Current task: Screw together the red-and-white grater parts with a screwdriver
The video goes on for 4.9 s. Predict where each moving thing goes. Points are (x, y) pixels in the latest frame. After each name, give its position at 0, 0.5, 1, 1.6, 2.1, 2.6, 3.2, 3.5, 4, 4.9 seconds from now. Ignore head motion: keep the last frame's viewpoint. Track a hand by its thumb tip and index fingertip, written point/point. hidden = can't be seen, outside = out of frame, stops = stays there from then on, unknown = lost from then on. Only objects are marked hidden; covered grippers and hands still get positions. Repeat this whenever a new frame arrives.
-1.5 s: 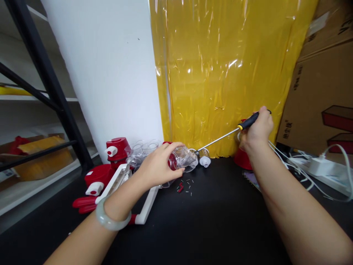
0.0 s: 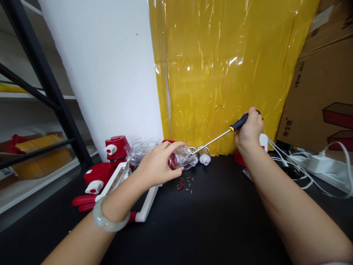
long screwdriver with black-and-yellow handle: (228, 131) (226, 132) (224, 132) (219, 132) (220, 131) (233, 150) (229, 156) (228, 157) (229, 157) (226, 157)
clear plastic grater housing with red insert: (182, 158) (182, 158) (179, 157) (176, 156) (176, 155) (185, 174) stops
left hand: (181, 167)/(186, 145) (181, 167)/(186, 145) (179, 165)/(185, 144) (176, 163)/(182, 141) (176, 164)/(181, 140) (184, 178)/(192, 153) (187, 180)/(191, 158) (187, 181)/(191, 159) (187, 178)/(192, 156) (186, 177)/(190, 156)
right hand: (255, 106)/(249, 115) (254, 106)/(247, 115) (252, 107)/(247, 113) (245, 112)/(238, 114) (257, 107)/(242, 114) (257, 129)/(255, 133) (254, 142)/(249, 144) (253, 144)/(249, 144) (254, 144)/(249, 146) (250, 147)/(246, 146)

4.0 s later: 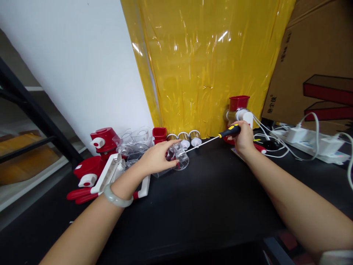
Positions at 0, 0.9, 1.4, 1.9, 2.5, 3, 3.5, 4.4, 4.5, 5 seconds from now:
right hand: (238, 122)/(234, 125) (235, 126)/(232, 125) (234, 127)/(231, 126) (233, 125)/(231, 126) (234, 122)/(233, 124) (233, 120)/(231, 127) (231, 121)/(230, 126) (233, 119)/(231, 126) (236, 118)/(230, 126) (232, 121)/(228, 123)

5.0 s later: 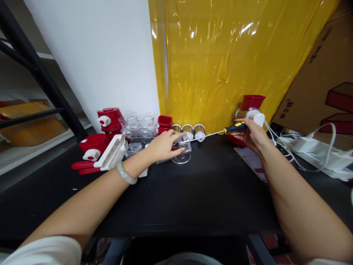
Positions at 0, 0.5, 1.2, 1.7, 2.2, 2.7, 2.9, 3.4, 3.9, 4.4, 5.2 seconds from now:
right hand: (242, 119)/(237, 121) (247, 122)/(236, 122) (246, 122)/(237, 122) (251, 116)/(238, 123) (248, 116)/(241, 124) (245, 117)/(239, 125) (250, 118)/(238, 123) (244, 117)/(236, 123) (241, 121)/(237, 118) (245, 120)/(236, 120) (243, 118)/(238, 128)

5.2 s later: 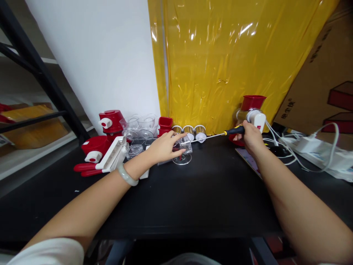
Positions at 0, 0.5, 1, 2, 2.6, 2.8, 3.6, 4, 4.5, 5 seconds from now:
long screwdriver with black-and-yellow handle: (221, 135) (226, 134) (224, 139) (217, 144) (222, 142) (222, 142) (232, 130) (227, 130) (226, 132) (228, 131)
left hand: (184, 150)/(186, 134) (185, 150)/(186, 135) (183, 148)/(184, 133) (184, 148)/(182, 134) (183, 148)/(182, 133) (184, 150)/(183, 135) (187, 150)/(184, 133) (187, 142)/(185, 135) (185, 139)/(185, 139) (184, 139)/(185, 138)
right hand: (244, 118)/(239, 129) (250, 119)/(246, 126) (246, 123)/(244, 132) (235, 133)/(232, 138) (242, 129)/(240, 135) (244, 126)/(242, 133) (263, 122)/(257, 127) (258, 120)/(250, 123) (255, 121)/(247, 124) (259, 119)/(250, 124)

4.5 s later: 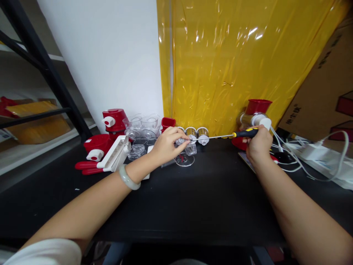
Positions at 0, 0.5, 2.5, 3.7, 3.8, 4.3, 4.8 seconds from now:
long screwdriver with black-and-yellow handle: (229, 135) (232, 134) (231, 134) (237, 135) stops
left hand: (188, 141)/(189, 141) (187, 141)/(188, 140) (187, 141)/(187, 138) (188, 162)/(191, 138) stops
right hand: (260, 125)/(252, 129) (265, 124)/(255, 128) (271, 123)/(258, 126) (269, 128)/(265, 128) (269, 128)/(265, 129) stops

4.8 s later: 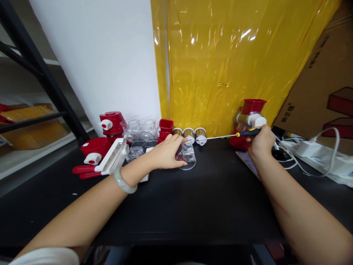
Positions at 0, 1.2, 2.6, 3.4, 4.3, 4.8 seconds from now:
right hand: (263, 127)/(258, 128) (258, 126)/(253, 129) (258, 125)/(251, 127) (252, 124)/(248, 125) (249, 121)/(250, 127) (251, 125)/(248, 126)

